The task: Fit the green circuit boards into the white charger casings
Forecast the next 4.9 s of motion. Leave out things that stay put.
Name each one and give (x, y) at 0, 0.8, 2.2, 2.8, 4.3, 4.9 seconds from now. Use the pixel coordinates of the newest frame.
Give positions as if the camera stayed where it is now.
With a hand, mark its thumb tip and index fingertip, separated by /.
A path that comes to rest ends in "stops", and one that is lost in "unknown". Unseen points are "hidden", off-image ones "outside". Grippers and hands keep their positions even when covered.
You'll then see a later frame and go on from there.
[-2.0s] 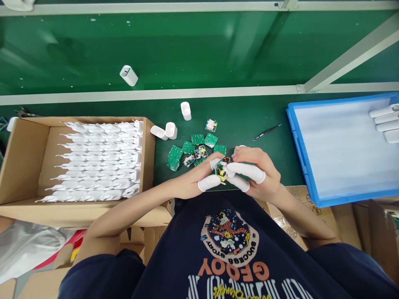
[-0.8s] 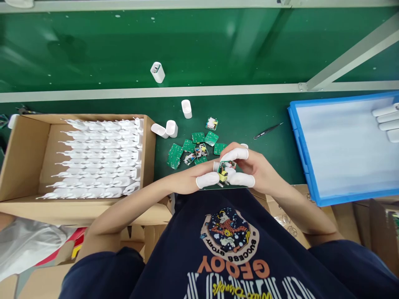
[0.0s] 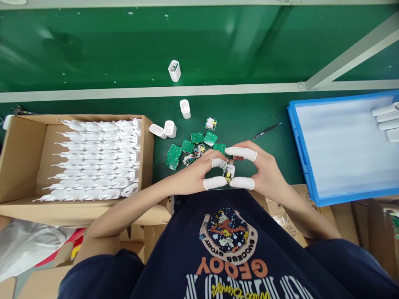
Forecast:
green circuit board: (229, 171) (239, 171) (234, 144) (230, 181) (226, 171) (225, 170)
white charger casing: hidden (241, 152) (228, 181) (219, 172) (222, 167) (227, 169)
left hand: (229, 183)/(230, 173) (221, 161)/(229, 193) (230, 201)/(238, 173) (225, 185)/(231, 158) (226, 190)/(229, 152) (227, 187)/(230, 154)
right hand: (228, 188)/(227, 153) (236, 183)/(237, 157) (246, 159)/(238, 124) (229, 205)/(230, 172) (219, 186)/(225, 161) (220, 192)/(227, 158)

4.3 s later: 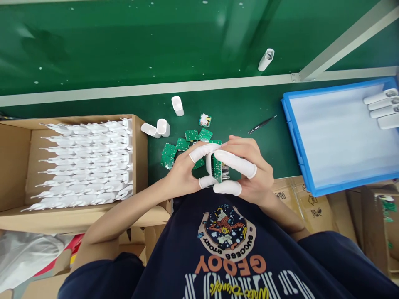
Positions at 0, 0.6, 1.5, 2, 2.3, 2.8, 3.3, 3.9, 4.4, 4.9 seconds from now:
white charger casing: (213, 164) (217, 167) (231, 53) (239, 22) stops
green circuit board: (205, 120) (205, 120) (205, 120) (202, 122) (203, 137) (208, 151) (213, 165) (213, 166) (219, 170) (217, 165)
left hand: (222, 187)/(223, 148) (223, 184)/(224, 150) (203, 155)/(205, 139) (196, 143)/(202, 139) (188, 134)/(200, 134) (207, 156)/(218, 161) (220, 177)/(225, 170) (219, 180)/(224, 172) (221, 179)/(227, 175) (223, 176)/(228, 167)
right hand: (213, 184)/(217, 157) (215, 190)/(219, 155) (228, 62)/(235, 49) (201, 125)/(202, 122) (209, 142)/(197, 127) (211, 160)/(202, 145) (220, 174)/(206, 161) (221, 165)/(207, 159) (226, 184)/(208, 163) (220, 174)/(205, 157)

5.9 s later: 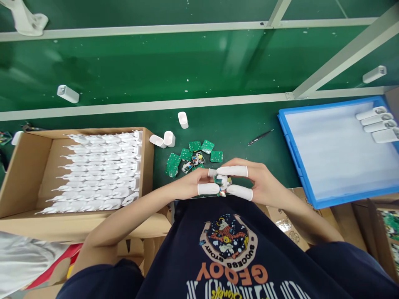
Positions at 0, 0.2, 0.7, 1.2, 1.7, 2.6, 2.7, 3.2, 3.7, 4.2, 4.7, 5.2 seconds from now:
green circuit board: (222, 183) (222, 181) (222, 183) (224, 184) (225, 184) (226, 189) (226, 192) (226, 187) (224, 188) (223, 179) (211, 162) (170, 107)
white charger casing: (183, 120) (183, 120) (183, 120) (183, 120) (183, 120) (183, 120) (183, 120) (183, 120) (183, 120) (183, 120) (183, 120) (173, 117)
left hand: (223, 191)/(228, 190) (223, 189)/(230, 188) (223, 190)/(230, 189) (229, 193)/(232, 189) (226, 193)/(229, 193) (227, 204)/(231, 198) (228, 208)/(232, 202) (227, 201)/(229, 196) (226, 198)/(232, 195) (226, 189)/(227, 184) (217, 171)/(212, 155) (210, 170)/(214, 175)
right hand: (227, 191)/(216, 176) (227, 188)/(215, 170) (229, 187)/(219, 175) (230, 186)/(219, 176) (231, 194)/(224, 179) (233, 195)/(224, 182) (229, 197)/(224, 184) (224, 191)/(223, 179) (227, 183)/(222, 180) (241, 175)/(218, 170) (213, 166)/(207, 153) (162, 111)/(164, 102)

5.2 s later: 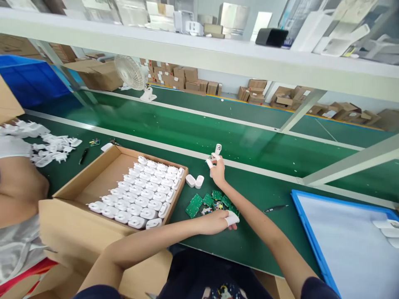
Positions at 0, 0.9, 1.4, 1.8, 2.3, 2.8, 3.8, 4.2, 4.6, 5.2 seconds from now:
green circuit board: (214, 158) (258, 206) (251, 220) (251, 219) (251, 217) (250, 218) (251, 220) (249, 221) (245, 220) hidden
white charger casing: (210, 164) (239, 219) (240, 221) (241, 222) (242, 220) (245, 222) (246, 220) (250, 217) (249, 216) (253, 155)
left hand: (238, 216)/(238, 223) (246, 235)/(246, 211) (247, 237)/(250, 214) (247, 238)/(251, 214) (241, 233)/(251, 212) (243, 235)/(250, 216) (245, 236)/(246, 223) (245, 237)/(250, 218) (248, 237)/(253, 212) (236, 238)/(242, 236)
right hand: (208, 159)/(210, 154) (263, 214)/(257, 195) (250, 238)/(256, 211) (248, 238)/(254, 209) (248, 232)/(254, 207) (247, 232)/(250, 208) (246, 234)/(253, 210) (243, 236)/(248, 210) (242, 237)/(243, 221) (250, 149)/(250, 147)

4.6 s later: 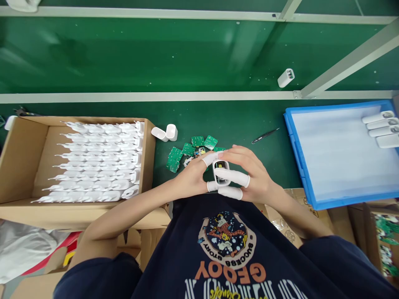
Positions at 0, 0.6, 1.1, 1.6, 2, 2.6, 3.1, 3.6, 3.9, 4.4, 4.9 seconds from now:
white charger casing: (221, 172) (228, 75) (385, 75) stops
white charger casing: (171, 132) (171, 132) (171, 132) (223, 163) (224, 181) (219, 177) (219, 174) (217, 173) (216, 173) stops
green circuit board: hidden (215, 155) (215, 155) (215, 155) (215, 155) (223, 151) (242, 149) (221, 176) (223, 176) (224, 173) (227, 177)
left hand: (226, 185)/(231, 157) (216, 186)/(223, 181) (219, 187)/(222, 182) (225, 189)/(223, 175) (230, 202)/(227, 186) (211, 183)/(217, 175) (220, 183)/(223, 164) (225, 193)/(236, 172) (224, 189)/(232, 175) (227, 184)/(230, 174) (229, 189)/(232, 177)
right hand: (218, 190)/(216, 176) (227, 68)/(227, 64) (174, 137)/(165, 118) (228, 169)/(212, 164) (224, 174)/(221, 155) (226, 155)/(226, 154) (248, 146)/(237, 155) (231, 173)/(218, 187) (236, 185)/(235, 166) (228, 181)/(223, 166) (227, 184)/(231, 176)

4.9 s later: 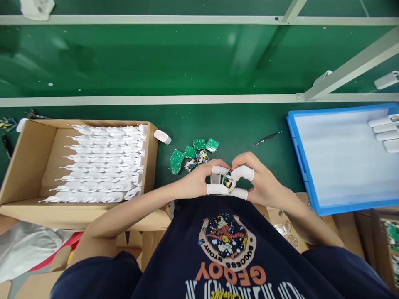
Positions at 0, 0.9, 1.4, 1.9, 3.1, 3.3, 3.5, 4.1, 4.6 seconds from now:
green circuit board: (228, 181) (227, 176) (222, 171) (223, 174) (223, 176) (224, 175) (223, 175) (226, 181) (227, 185)
left hand: (230, 193)/(233, 181) (230, 188)/(233, 176) (227, 181)/(230, 174) (227, 186)/(232, 177) (227, 184)/(231, 179) (229, 184)/(230, 178) (230, 184)/(231, 177) (230, 191)/(232, 183) (230, 194)/(232, 186)
right hand: (228, 188)/(232, 180) (229, 186)/(231, 179) (228, 183)/(229, 171) (227, 182)/(232, 170) (234, 186)/(232, 178) (235, 185)/(231, 178) (234, 184)/(227, 175) (235, 190)/(230, 178) (235, 192)/(231, 188)

